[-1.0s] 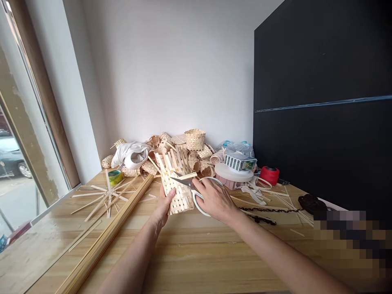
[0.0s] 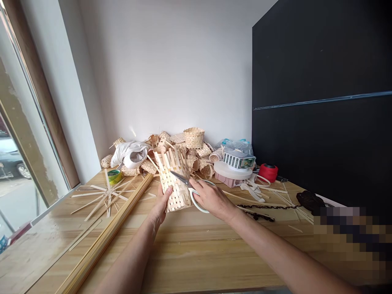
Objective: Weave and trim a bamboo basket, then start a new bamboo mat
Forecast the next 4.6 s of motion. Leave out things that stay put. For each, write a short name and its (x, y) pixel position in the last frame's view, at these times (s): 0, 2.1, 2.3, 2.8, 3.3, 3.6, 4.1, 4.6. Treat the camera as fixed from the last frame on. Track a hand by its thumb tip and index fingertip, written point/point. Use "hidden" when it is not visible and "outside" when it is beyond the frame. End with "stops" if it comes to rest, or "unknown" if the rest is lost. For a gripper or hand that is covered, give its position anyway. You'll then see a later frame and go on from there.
unfinished woven bamboo basket: (174, 181) (173, 178) (174, 182) (164, 181) (159, 180) (159, 180) (161, 181) (163, 181)
white-handled scissors: (191, 188) hidden (197, 192) (200, 183) (182, 188) (181, 183) (180, 182) (187, 180)
left hand: (171, 186)/(167, 178) (161, 183)/(163, 176) (165, 187)/(168, 179) (161, 186)/(155, 176) (160, 184)/(151, 175) (163, 185)/(152, 176) (164, 185)/(154, 176) (160, 184)/(156, 175)

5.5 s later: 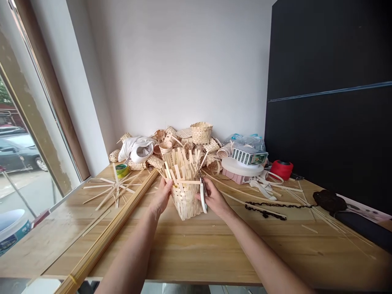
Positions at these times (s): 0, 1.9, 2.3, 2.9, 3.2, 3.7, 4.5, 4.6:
unfinished woven bamboo basket: (185, 187) (191, 183) (198, 186) (202, 186) (194, 182) (186, 181) (186, 177) (186, 178)
white-handled scissors: (202, 191) (216, 194) (228, 199) (247, 207) (243, 204) (233, 213) (242, 221) (242, 221)
left hand: (171, 178)/(174, 172) (192, 174)/(186, 165) (203, 180)/(196, 168) (204, 184)/(193, 160) (195, 181)/(177, 157) (191, 183)/(178, 163) (183, 196)/(184, 192) (180, 190)/(181, 184)
right hand: (194, 194)/(197, 179) (208, 189)/(205, 185) unknown

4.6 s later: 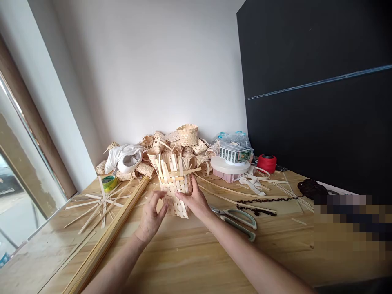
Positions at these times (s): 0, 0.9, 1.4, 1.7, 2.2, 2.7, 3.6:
unfinished woven bamboo basket: (175, 185) (177, 194) (180, 190) (179, 189) (179, 187) (178, 185) (179, 181)
left hand: (167, 201)/(168, 194) (170, 197)/(171, 190) (176, 197)/(176, 196) (175, 195)/(174, 199) (177, 195)/(177, 199) (177, 188)/(173, 199) (173, 184)/(169, 195)
right hand: (176, 192)/(189, 173) (184, 186)/(180, 192) (187, 189)/(184, 192) (186, 189)/(183, 195) (186, 188)/(184, 195) (185, 187)/(179, 192) (194, 183)/(185, 186)

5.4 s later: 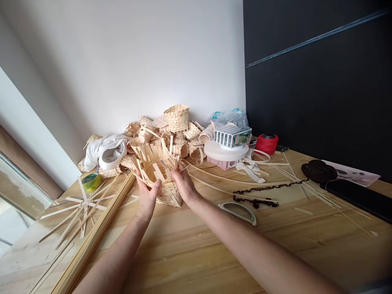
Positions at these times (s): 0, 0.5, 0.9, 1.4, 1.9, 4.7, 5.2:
unfinished woven bamboo basket: (160, 173) (153, 183) (137, 181) (150, 174) (149, 180) (150, 116) (150, 116)
left hand: (158, 179)/(141, 165) (138, 176)/(132, 166) (110, 177)/(124, 166) (145, 180)/(143, 168) (145, 193)/(147, 177) unknown

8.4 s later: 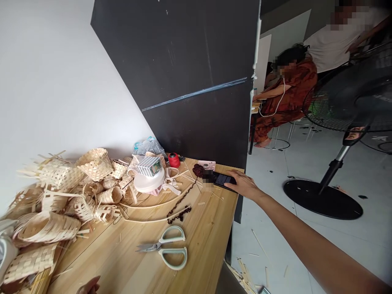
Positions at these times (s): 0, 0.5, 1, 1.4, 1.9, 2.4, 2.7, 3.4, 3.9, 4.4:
right hand: (225, 182)/(224, 172) (229, 187)/(226, 189) (130, 277)/(123, 283) (108, 229)/(119, 240) (115, 233)/(125, 245) (104, 261)/(111, 263) (91, 293)/(101, 283) outside/(94, 290) (103, 280)/(105, 272) (103, 287)/(106, 276)

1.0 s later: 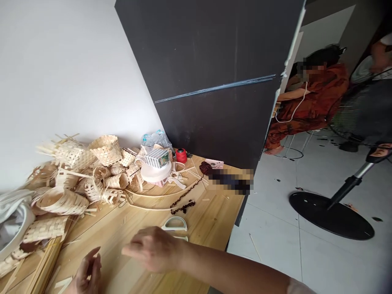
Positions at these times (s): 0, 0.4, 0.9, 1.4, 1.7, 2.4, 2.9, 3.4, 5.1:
right hand: (135, 253)/(128, 257) (118, 208)/(127, 219) (124, 213)/(132, 225) (114, 235)/(119, 238) (102, 260)/(109, 253) (96, 267)/(103, 259) (111, 251)/(113, 245) (112, 257)/(114, 248) (148, 252)/(140, 259)

